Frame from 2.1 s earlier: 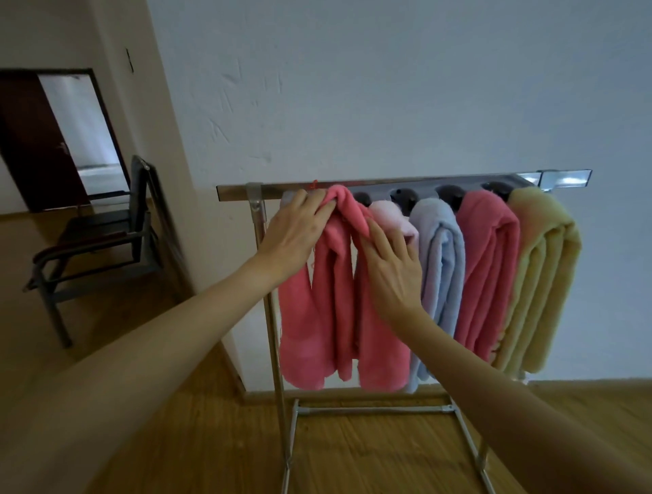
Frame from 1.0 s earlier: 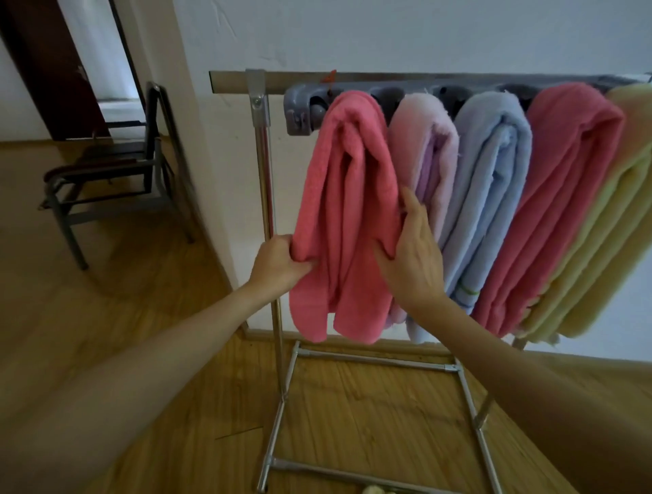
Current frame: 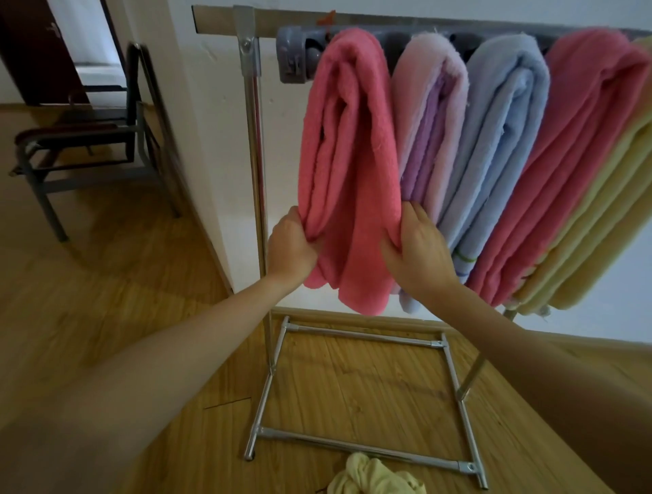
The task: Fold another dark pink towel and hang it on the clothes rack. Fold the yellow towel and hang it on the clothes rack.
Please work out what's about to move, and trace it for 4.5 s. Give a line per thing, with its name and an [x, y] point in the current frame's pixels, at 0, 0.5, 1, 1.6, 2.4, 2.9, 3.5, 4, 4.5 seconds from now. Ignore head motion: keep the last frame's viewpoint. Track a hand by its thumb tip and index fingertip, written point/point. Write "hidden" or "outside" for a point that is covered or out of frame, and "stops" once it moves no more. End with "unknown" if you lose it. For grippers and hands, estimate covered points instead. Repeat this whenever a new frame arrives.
dark pink towel: [349, 168] [308, 172] [339, 256] hidden hidden [368, 154] stops
yellow towel: [369, 477] [369, 477] [369, 477] [369, 477] [386, 437] [462, 461] outside outside hidden
left hand: [321, 231]/[310, 215] [271, 226]/[267, 209] [337, 303]/[329, 274] [340, 493]/[337, 483] outside [380, 486]/[377, 485] [392, 422]/[412, 430] outside [356, 458]/[370, 460]
right hand: [388, 231]/[394, 225] [341, 254]/[341, 227] [369, 306]/[366, 277] outside/[398, 493] outside outside [428, 471]/[433, 472] [497, 433]/[490, 423] [544, 465]/outside

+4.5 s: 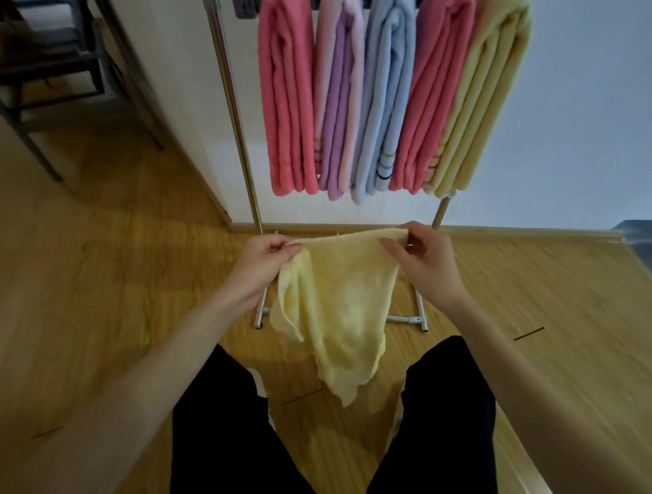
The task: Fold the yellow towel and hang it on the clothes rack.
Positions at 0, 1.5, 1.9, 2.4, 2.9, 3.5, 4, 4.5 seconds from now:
yellow towel: [338, 300] [327, 285] [350, 279] [333, 291] [330, 323] [339, 315] [330, 319] [341, 315]
left hand: [299, 247]/[307, 249] [284, 183]/[285, 184] [282, 186]/[277, 187] [294, 201]/[315, 190] [294, 278]/[335, 272] [341, 273]/[336, 277] [355, 224]/[347, 218] [366, 205]/[354, 209]
right hand: [385, 239]/[399, 251] [377, 254]/[380, 248] [405, 207]/[409, 202] [410, 198]/[402, 189] [382, 217]/[370, 210] [384, 214]/[372, 206] [365, 212]/[361, 207] [374, 206]/[363, 199]

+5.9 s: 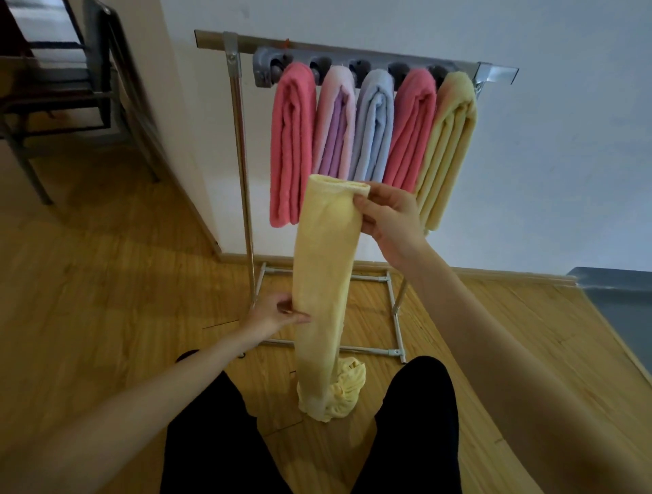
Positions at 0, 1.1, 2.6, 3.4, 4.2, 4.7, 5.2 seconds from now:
yellow towel: [323, 295] [330, 283] [245, 103] [230, 84] [246, 136] [250, 141] [258, 147]
left hand: [313, 321]/[309, 303] [346, 259]/[350, 262] [219, 98]/[235, 80] [213, 63]/[233, 47] [241, 115]/[256, 103] [250, 151]/[229, 123] [251, 198]/[244, 193]
right hand: [356, 201]/[349, 193] [360, 263]/[342, 254] [277, 115]/[266, 92] [255, 97]/[262, 55] [275, 121]/[272, 94] [271, 146]/[282, 114] [278, 185]/[281, 180]

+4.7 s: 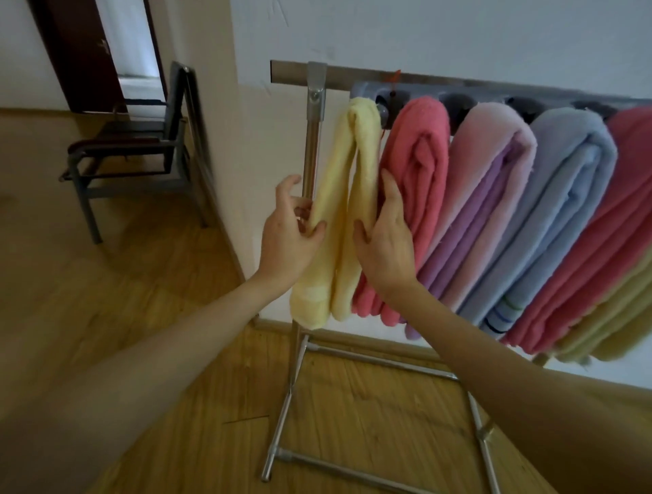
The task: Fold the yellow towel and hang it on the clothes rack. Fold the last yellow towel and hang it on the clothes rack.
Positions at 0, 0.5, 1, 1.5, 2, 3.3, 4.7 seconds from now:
yellow towel: [338, 214] [334, 245] [388, 236] stops
left hand: [326, 221]/[302, 180] [312, 279]/[303, 271] [318, 351]/[310, 329] outside/[353, 478] outside [395, 489]/outside outside
right hand: [362, 217]/[387, 170] [357, 270]/[362, 261] [353, 331]/[357, 318] outside/[426, 490] outside outside outside

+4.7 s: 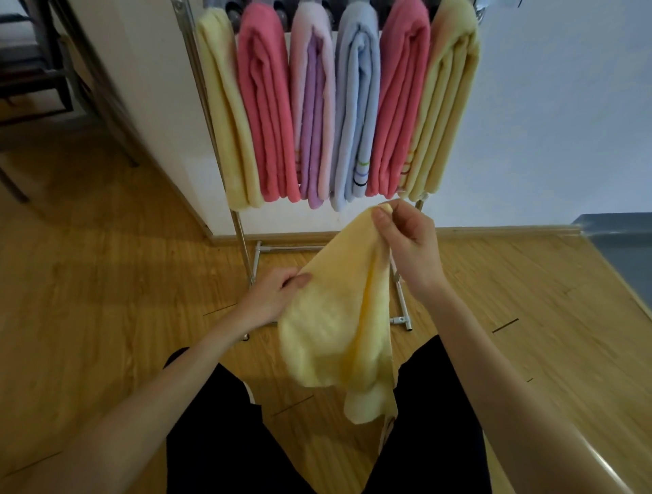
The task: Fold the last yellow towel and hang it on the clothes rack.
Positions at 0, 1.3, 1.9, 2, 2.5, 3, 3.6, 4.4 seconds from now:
yellow towel: [344, 311] [312, 326] [322, 305] [319, 304] [311, 314] [325, 328] [327, 319] [327, 335]
left hand: [315, 273]/[309, 295] [285, 236]/[287, 232] [268, 226]/[271, 227] [266, 233]/[267, 233] [263, 250]/[251, 254] [300, 245]/[330, 230] [300, 294]/[324, 294] [352, 242]/[342, 244]
right hand: [378, 211]/[381, 230] [296, 306]/[316, 308] [366, 266]/[369, 267] [366, 262]/[371, 264] [362, 256]/[374, 256] [370, 226]/[367, 227] [348, 230]/[345, 230] [349, 229]/[351, 228]

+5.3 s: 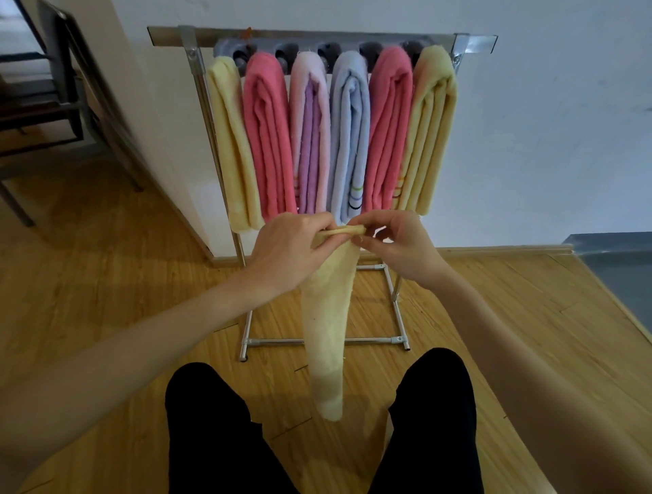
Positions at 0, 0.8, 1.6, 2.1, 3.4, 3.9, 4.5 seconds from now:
yellow towel: [328, 311] [324, 300] [317, 322] [313, 312] [206, 96] [220, 79] [226, 137]
left hand: [353, 232]/[340, 235] [315, 332]/[313, 308] [332, 290]/[329, 298] [337, 275]/[336, 284] [163, 91]/[181, 69] [144, 40]/[165, 38] [197, 118]/[208, 108]
right hand: [354, 237]/[348, 222] [346, 228]/[337, 223] [385, 320]/[383, 310] [343, 307]/[332, 302] [251, 63]/[227, 68] [236, 48]/[228, 29] [251, 132]/[238, 93]

